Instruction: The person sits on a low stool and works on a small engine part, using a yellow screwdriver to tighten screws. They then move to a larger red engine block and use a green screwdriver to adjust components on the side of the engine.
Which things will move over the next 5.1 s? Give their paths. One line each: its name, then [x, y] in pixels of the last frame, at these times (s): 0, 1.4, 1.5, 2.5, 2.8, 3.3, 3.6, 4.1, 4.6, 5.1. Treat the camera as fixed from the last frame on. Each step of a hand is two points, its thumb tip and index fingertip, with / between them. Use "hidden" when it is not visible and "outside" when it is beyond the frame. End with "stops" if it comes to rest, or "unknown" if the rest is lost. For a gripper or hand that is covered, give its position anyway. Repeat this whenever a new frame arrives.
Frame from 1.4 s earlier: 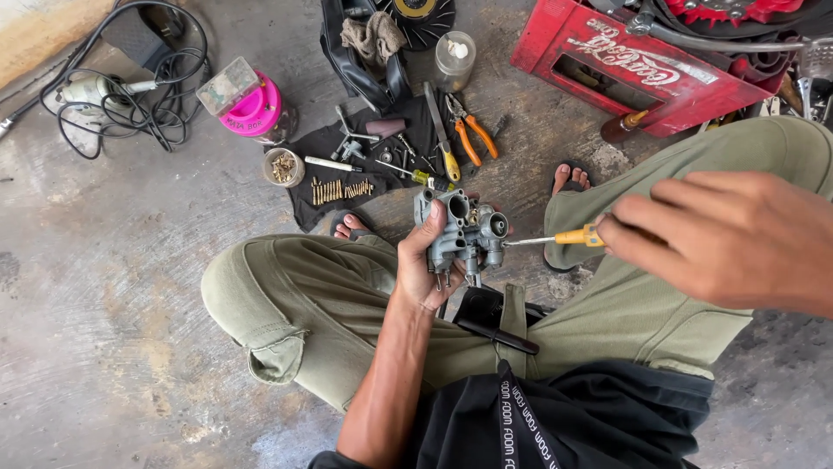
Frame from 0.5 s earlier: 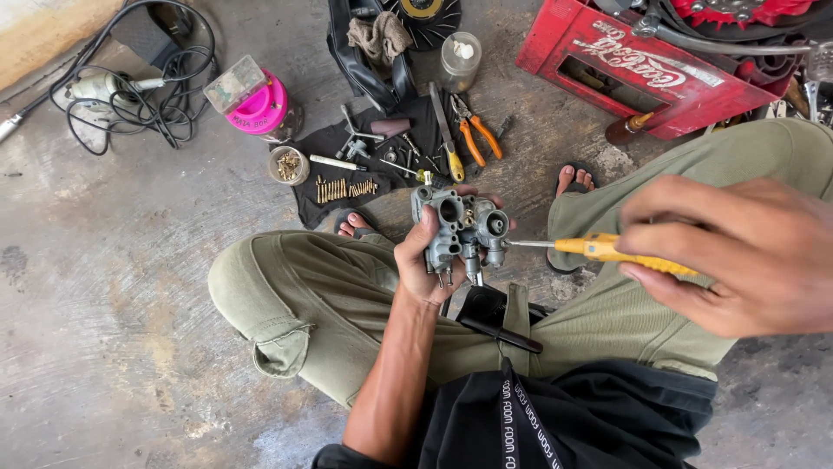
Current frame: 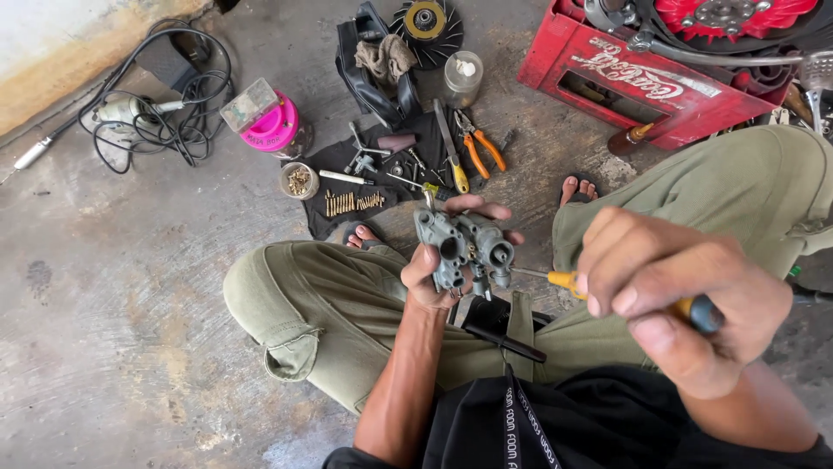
grey metal carburetor: [463, 250] [450, 252] [452, 253] [445, 236] [391, 215] [287, 79] [307, 109] [298, 106] [318, 93] [365, 68]
slim orange-yellow screwdriver: [583, 283] [532, 252] [534, 253] [627, 212] [559, 174] [497, 119] [488, 139] [441, 141] stops
left hand: [432, 256]/[479, 201] [470, 294]/[466, 219] [470, 294]/[466, 219] [402, 230]/[449, 195] [338, 212]/[381, 177] [211, 47]/[269, 23] [246, 90]/[291, 66] [255, 90]/[278, 64] [283, 76]/[317, 57] [345, 56]/[359, 39]
right hand: [649, 323]/[628, 304] [496, 254]/[481, 216] [497, 254]/[481, 215] [779, 168]/[712, 218] [556, 169]/[557, 132] [509, 106]/[519, 106] [478, 137]/[489, 140] [438, 158]/[449, 158] [409, 50]/[398, 47] [379, 69]/[368, 32]

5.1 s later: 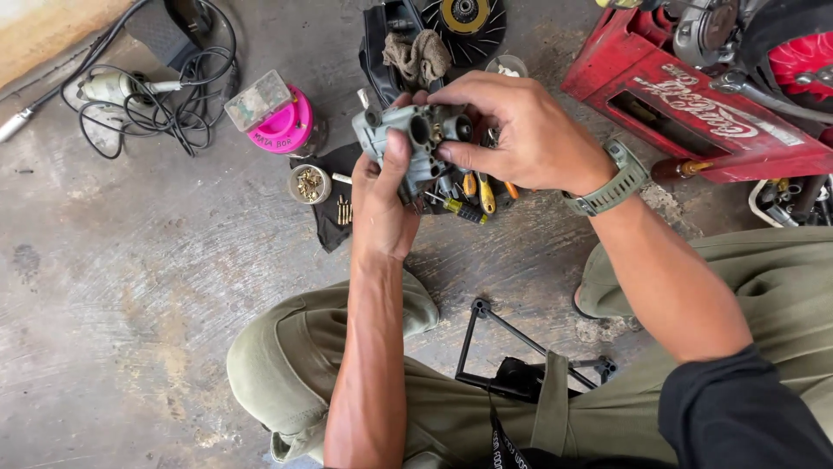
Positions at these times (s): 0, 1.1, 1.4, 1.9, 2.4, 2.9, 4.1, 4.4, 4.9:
grey metal carburetor: [416, 138] [453, 146] stops
screwdriver with translucent yellow and black handle: [453, 206] [453, 206] [453, 206] [451, 202] [468, 181] hidden hidden outside outside
left hand: [398, 139]/[410, 95] [238, 162]/[248, 141] [248, 159]/[256, 139] [242, 160]/[250, 139] [271, 143]/[283, 111] unknown
right hand: [438, 152]/[427, 100] [456, 145]/[472, 137] [453, 147]/[473, 138] [447, 214]/[460, 196] [471, 195]/[474, 172] outside outside outside outside

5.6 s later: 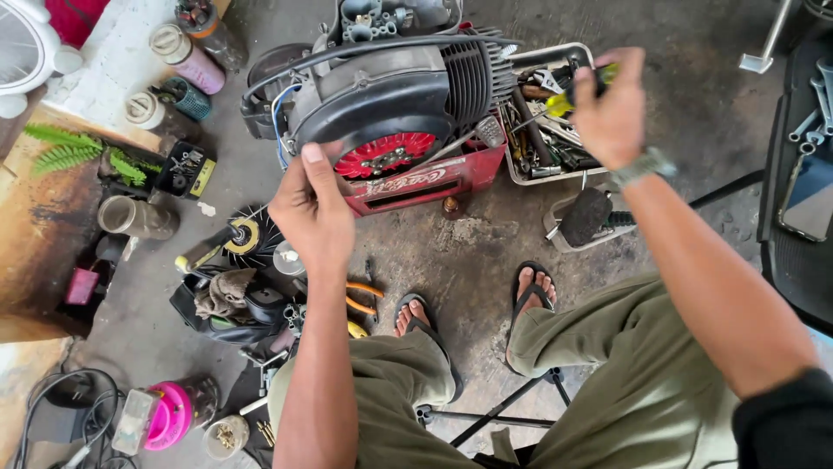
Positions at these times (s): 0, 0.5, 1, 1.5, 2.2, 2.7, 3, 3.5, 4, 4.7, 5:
screwdriver with translucent yellow and black handle: [560, 104] [527, 110] [516, 113] stops
screwdriver with green and black handle: [617, 219] [617, 219] [617, 219] hidden hidden [629, 213] [653, 200] [576, 172] [352, 245] [313, 236] [313, 235]
left hand: [311, 151]/[346, 150] [294, 151]/[326, 141] [310, 150]/[340, 140] [301, 151]/[331, 142] [265, 162]/[293, 163] [287, 160]/[312, 160] [268, 178]/[295, 164] [190, 194]/[209, 182] [310, 160]/[281, 150] [287, 158]/[291, 152] [289, 158]/[292, 151]
right hand: [585, 70]/[601, 59] [508, 117]/[525, 98] [505, 125]/[516, 117] [556, 159]/[560, 132] [611, 226]/[617, 206] [638, 212]/[651, 198] [660, 188]/[667, 171] [588, 199]/[598, 145] [384, 238]/[372, 228] [345, 235]/[329, 227] [353, 231]/[340, 224]

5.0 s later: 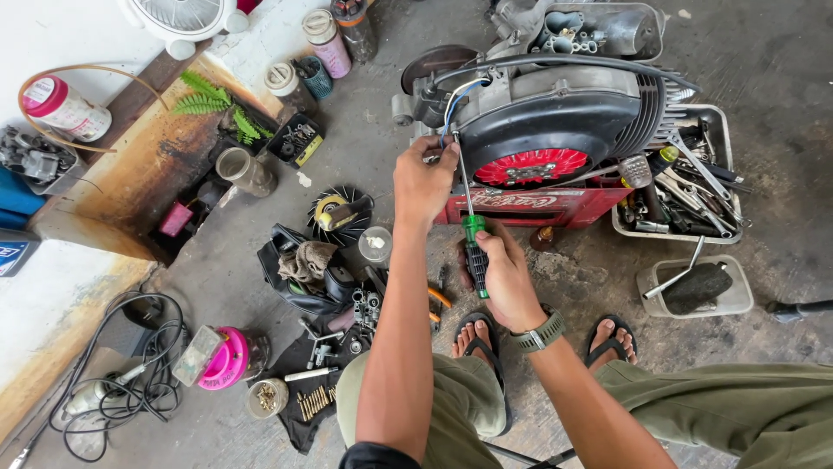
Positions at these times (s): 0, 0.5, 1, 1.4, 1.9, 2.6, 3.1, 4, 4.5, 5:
screwdriver with green and black handle: [472, 227] [465, 225] [518, 263] [564, 300] [568, 310] [574, 311] [536, 301] [472, 231] [473, 220] [468, 222]
left hand: [453, 150]/[453, 144] [427, 109]/[414, 87] [442, 173]/[458, 154] [507, 236]/[508, 206] [520, 243]/[517, 230] [156, 290]/[117, 236] [430, 158]/[433, 146] [463, 175]/[451, 165] [463, 164]/[455, 156] [459, 163]/[451, 152]
right hand: [488, 235]/[473, 224] [475, 222]/[444, 229] [511, 286]/[503, 271] [555, 323]/[567, 282] [556, 335]/[571, 295] [564, 327]/[574, 294] [530, 316]/[526, 307] [491, 232]/[472, 243] [478, 231]/[472, 222] [476, 231]/[451, 239]

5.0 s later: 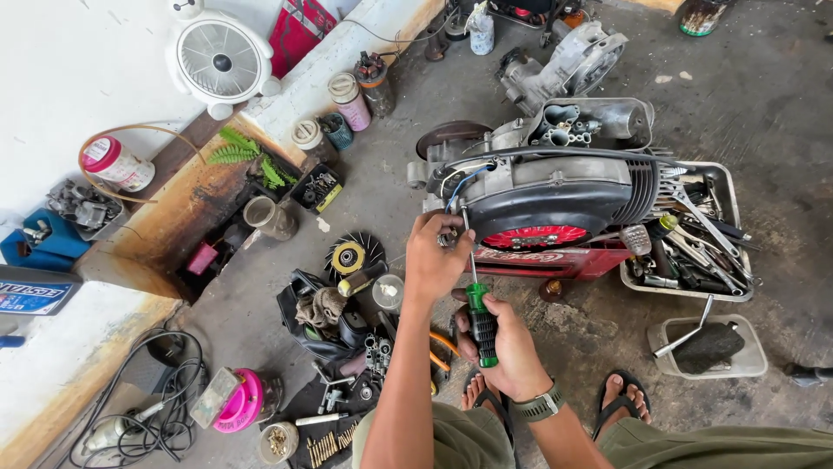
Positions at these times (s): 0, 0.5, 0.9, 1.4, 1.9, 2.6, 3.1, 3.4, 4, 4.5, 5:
left hand: [469, 234]/[462, 223] [446, 209]/[429, 174] [441, 215]/[435, 170] [437, 214]/[430, 172] [435, 214]/[424, 163] [477, 238]/[464, 240] [469, 233]/[460, 235] [474, 232]/[466, 236] [467, 228]/[462, 231] [474, 242]/[465, 243] [479, 251]/[467, 248]
right hand: [484, 298]/[461, 304] [481, 295]/[450, 307] [480, 288]/[448, 312] [464, 289]/[452, 323] [477, 294]/[474, 297] [468, 305]/[469, 299] [459, 320]/[481, 307] [480, 317]/[457, 313] [473, 312]/[458, 316] [471, 319]/[459, 319] [468, 312]/[482, 310]

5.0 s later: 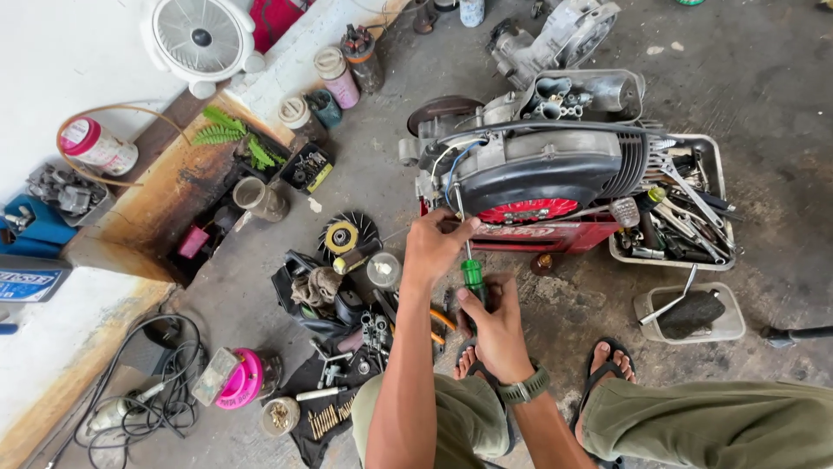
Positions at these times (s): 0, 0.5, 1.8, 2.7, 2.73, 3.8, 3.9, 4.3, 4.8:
left hand: [474, 228]/[461, 226] [467, 223]/[473, 229] [466, 214]/[472, 220] [472, 210]/[466, 217] [472, 210]/[464, 216] [463, 205]/[459, 211] stops
right hand: [463, 288]/[477, 285] [463, 290]/[468, 283] [457, 294]/[464, 281] [455, 298]/[465, 282] [457, 297]/[464, 283] [474, 309]/[464, 312] [465, 312]/[462, 300] [477, 303]/[460, 299] [469, 307]/[465, 285]

